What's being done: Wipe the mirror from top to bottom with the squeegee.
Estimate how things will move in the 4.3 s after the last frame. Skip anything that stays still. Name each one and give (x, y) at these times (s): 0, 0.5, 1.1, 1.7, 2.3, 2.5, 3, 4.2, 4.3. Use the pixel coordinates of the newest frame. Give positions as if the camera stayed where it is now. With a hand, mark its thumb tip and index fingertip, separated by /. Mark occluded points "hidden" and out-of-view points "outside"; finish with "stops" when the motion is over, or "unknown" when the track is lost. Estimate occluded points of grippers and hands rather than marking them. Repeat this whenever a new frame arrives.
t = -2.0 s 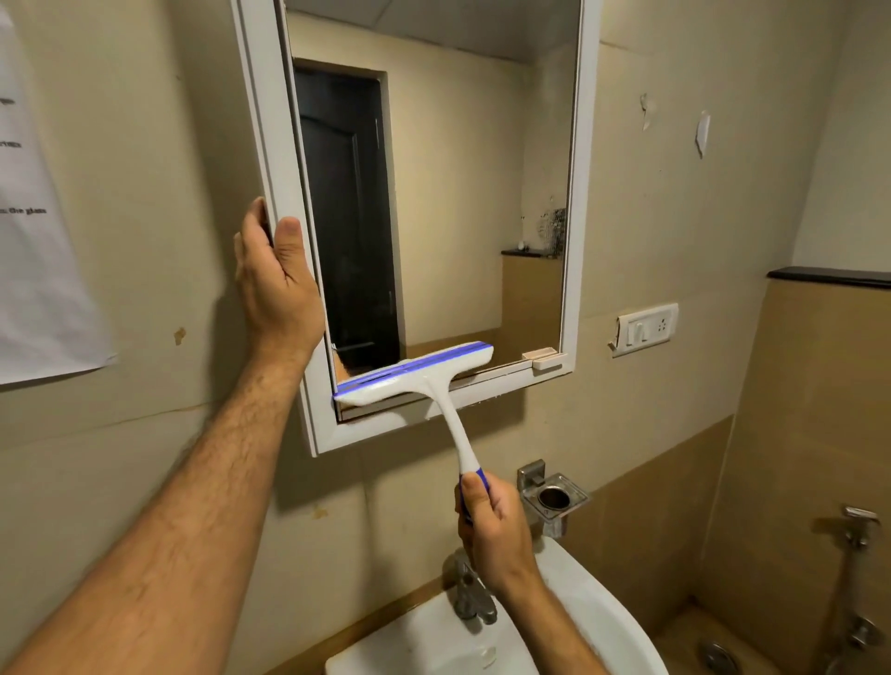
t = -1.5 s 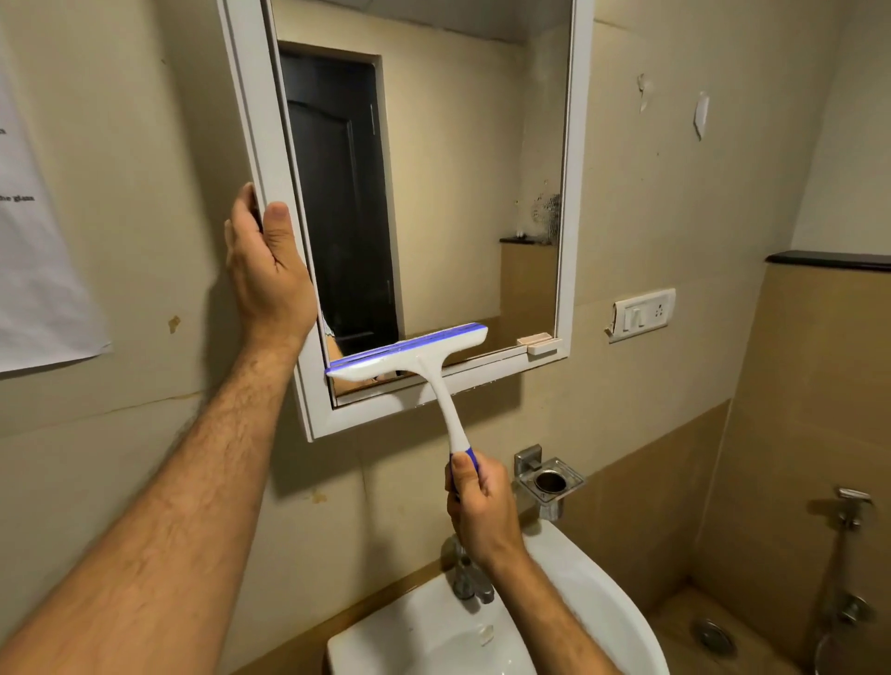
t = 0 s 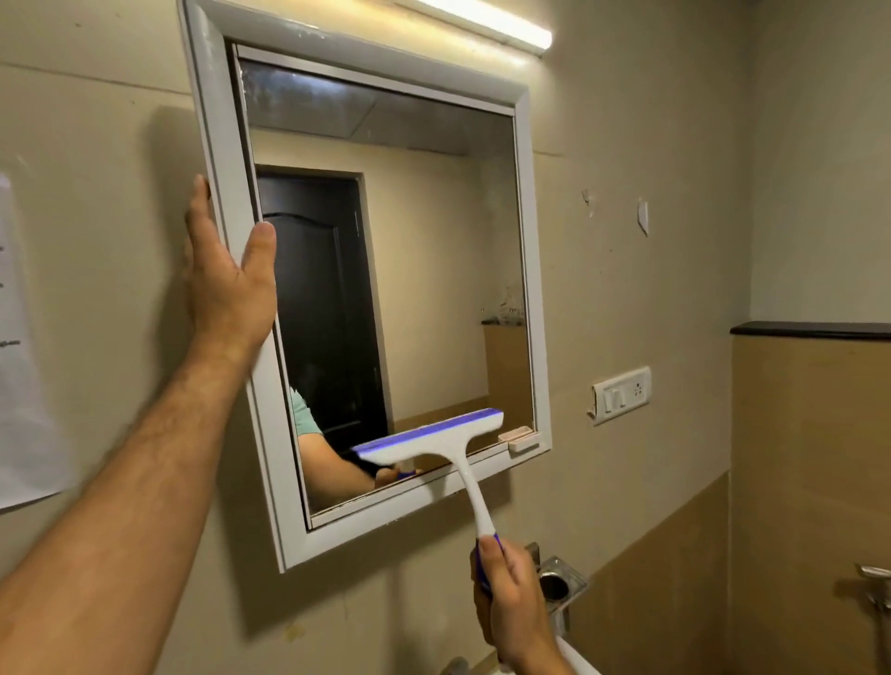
white and blue squeegee: (464, 469) (489, 458) (485, 466) (500, 466) (487, 467) (496, 310) (484, 186) (498, 234) (499, 257)
left hand: (260, 222)/(195, 175) (254, 215)/(186, 166) (255, 225)/(190, 178) (254, 224)/(190, 178) (250, 227)/(188, 180) (258, 227)/(197, 178) (436, 254)/(445, 280) (450, 289)/(464, 311) (451, 307)/(465, 329)
right hand: (476, 533)/(480, 581) (499, 516)/(502, 558) (489, 532)/(498, 569) (512, 524)/(507, 565) (513, 528)/(504, 559) (512, 359)/(500, 391) (499, 222)/(486, 258) (508, 277)/(494, 298) (513, 302)/(502, 323)

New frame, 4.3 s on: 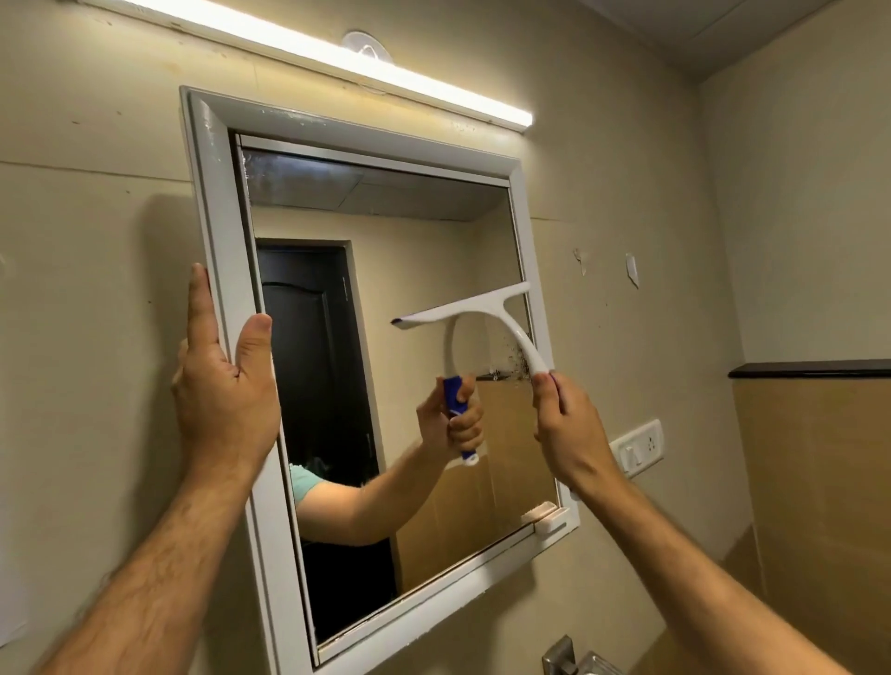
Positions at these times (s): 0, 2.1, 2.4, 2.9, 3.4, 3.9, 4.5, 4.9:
white and blue squeegee: (512, 326) (467, 205) (499, 274) (514, 350) (516, 376) (518, 392) (528, 426) (523, 406)
left hand: (460, 377)/(476, 399) (412, 288)/(438, 305) (439, 332)/(456, 354) (401, 347)/(435, 362) (436, 430)/(455, 452) (356, 369)/(282, 333) (274, 390)/(201, 345) (273, 395)/(204, 353)
right hand: (531, 373)/(521, 394) (486, 243)/(473, 277) (518, 309)/(506, 341) (528, 396)/(516, 425) (533, 428)/(522, 458) (537, 449)/(526, 479) (547, 483)/(536, 513) (543, 459)/(532, 489)

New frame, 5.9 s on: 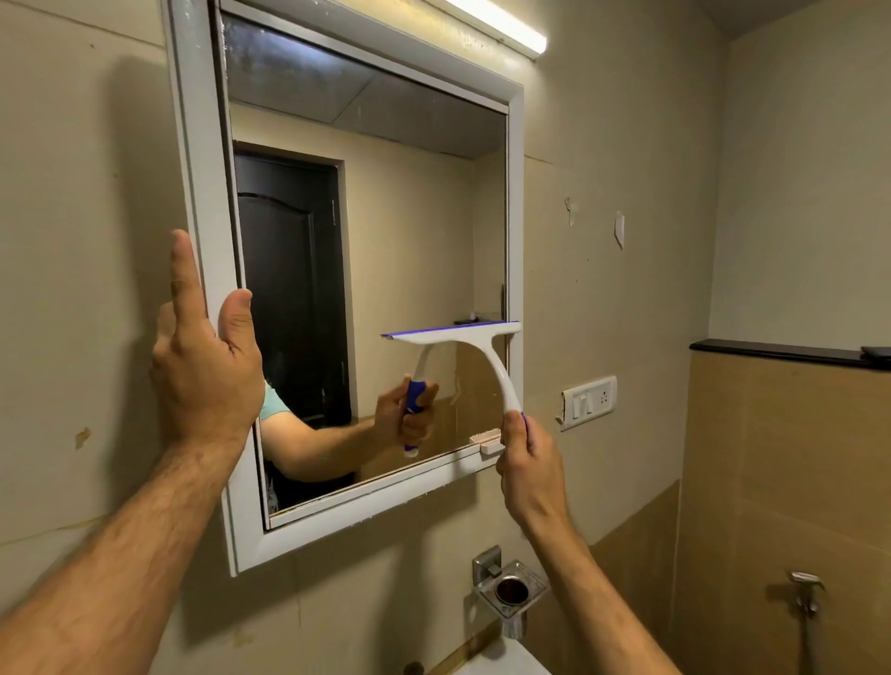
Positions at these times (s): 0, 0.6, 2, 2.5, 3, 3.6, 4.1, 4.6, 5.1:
white and blue squeegee: (497, 363) (484, 385) (491, 463) (490, 475) (488, 474) (489, 467) (481, 487) (453, 487) (404, 493)
left hand: (239, 285)/(170, 235) (237, 288)/(168, 238) (229, 320)/(173, 272) (224, 320)/(172, 270) (219, 320)/(174, 270) (217, 323)/(173, 275) (214, 333)/(172, 288) (212, 341)/(175, 294) (210, 344)/(179, 298)
right hand: (509, 412)/(493, 438) (505, 444)/(484, 460) (508, 522)/(495, 557) (507, 521)/(493, 566) (506, 525)/(488, 567) (510, 517)/(491, 560) (508, 535)/(489, 578) (478, 544)/(456, 585) (422, 567)/(399, 605)

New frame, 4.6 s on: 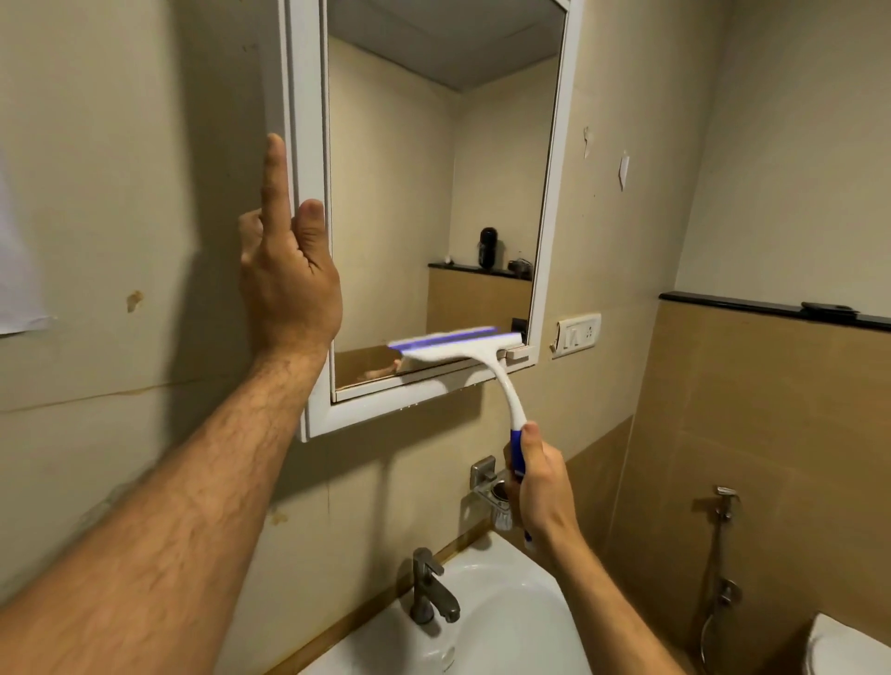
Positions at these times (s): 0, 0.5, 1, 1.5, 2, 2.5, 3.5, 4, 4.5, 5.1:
white and blue squeegee: (501, 376) (458, 378) (451, 388) (451, 390) (453, 399) (458, 408) (449, 384) (451, 382) (455, 344) (480, 362)
left hand: (302, 198)/(259, 143) (297, 202)/(261, 148) (302, 199)/(262, 145) (298, 204)/(260, 153) (297, 203)/(258, 150) (300, 216)/(257, 165) (303, 222)/(266, 171) (301, 225)/(262, 177) stops
right hand: (526, 422)/(502, 459) (479, 438)/(452, 474) (473, 448)/(450, 482) (476, 449)/(456, 482) (480, 459)/(464, 492) (486, 464)/(468, 502) (479, 442)/(462, 480) (480, 442)/(459, 481) (480, 403)/(455, 441) (501, 418)/(481, 449)

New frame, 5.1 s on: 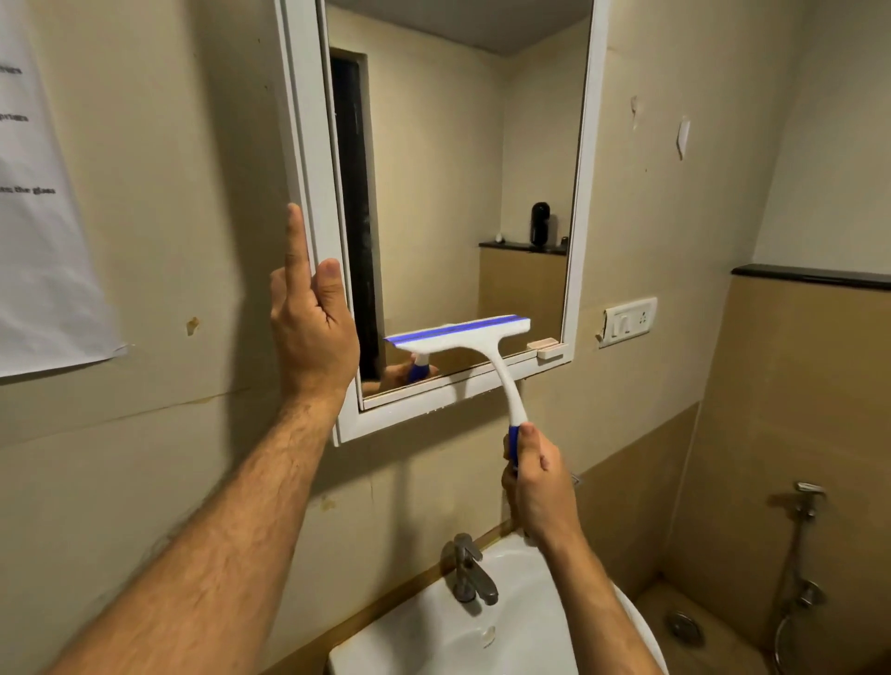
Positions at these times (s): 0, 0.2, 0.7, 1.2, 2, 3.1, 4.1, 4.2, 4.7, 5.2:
white and blue squeegee: (501, 369) (500, 406) (531, 388) (551, 332) (503, 31) (574, 134) (561, 242) (558, 249) (554, 268) (564, 299)
left hand: (318, 260)/(280, 217) (318, 262)/(283, 217) (322, 263)/(286, 218) (322, 261)/(285, 213) (309, 124)/(276, 52) (465, 209)/(476, 237) (316, 194)/(281, 137) (315, 193)/(280, 139) (316, 207)/(282, 153) (314, 220)/(281, 164)
right hand: (521, 425)/(503, 454) (524, 463)/(506, 492) (553, 439)/(532, 469) (567, 384)/(545, 415) (515, 87)/(481, 146) (590, 182)/(558, 224) (583, 296)/(552, 325) (579, 298)/(547, 328) (576, 320)/(547, 346) (583, 352)/(559, 383)

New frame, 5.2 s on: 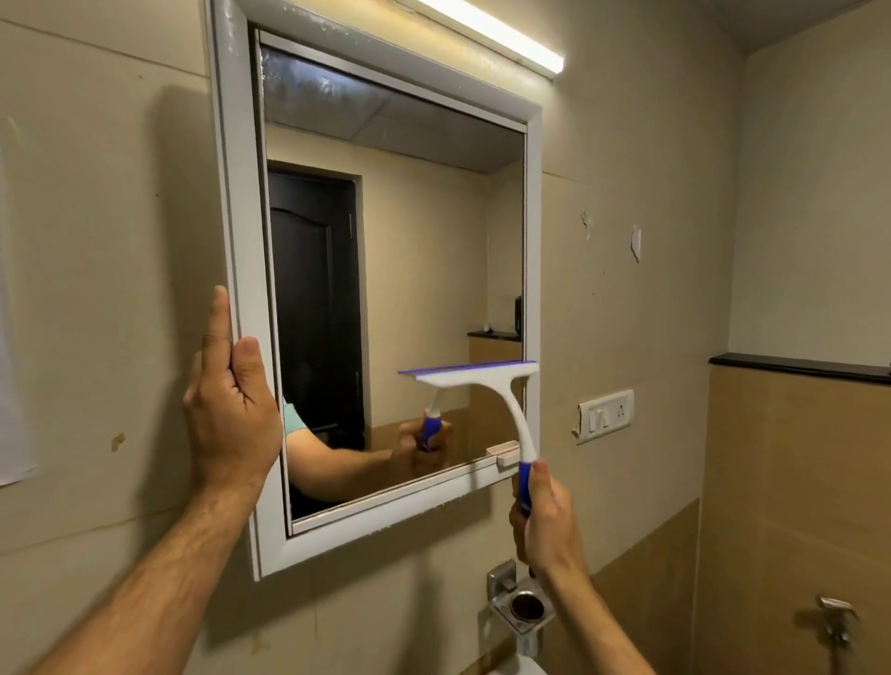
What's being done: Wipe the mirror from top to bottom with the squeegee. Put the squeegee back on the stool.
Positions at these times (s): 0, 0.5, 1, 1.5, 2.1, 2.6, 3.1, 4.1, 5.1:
white and blue squeegee: (514, 405) (494, 421) (415, 426) (407, 443) (408, 524) (359, 568) outside outside outside
left hand: (242, 339)/(214, 289) (240, 360)/(211, 313) (242, 365)/(214, 318) (236, 368)/(213, 321) (236, 400)/(221, 355) (149, 552)/(155, 490) outside unknown
right hand: (535, 462)/(513, 496) (518, 483)/(493, 518) (436, 497)/(413, 533) (431, 507)/(408, 554) (431, 598)/(414, 652) (386, 655)/outside outside outside outside

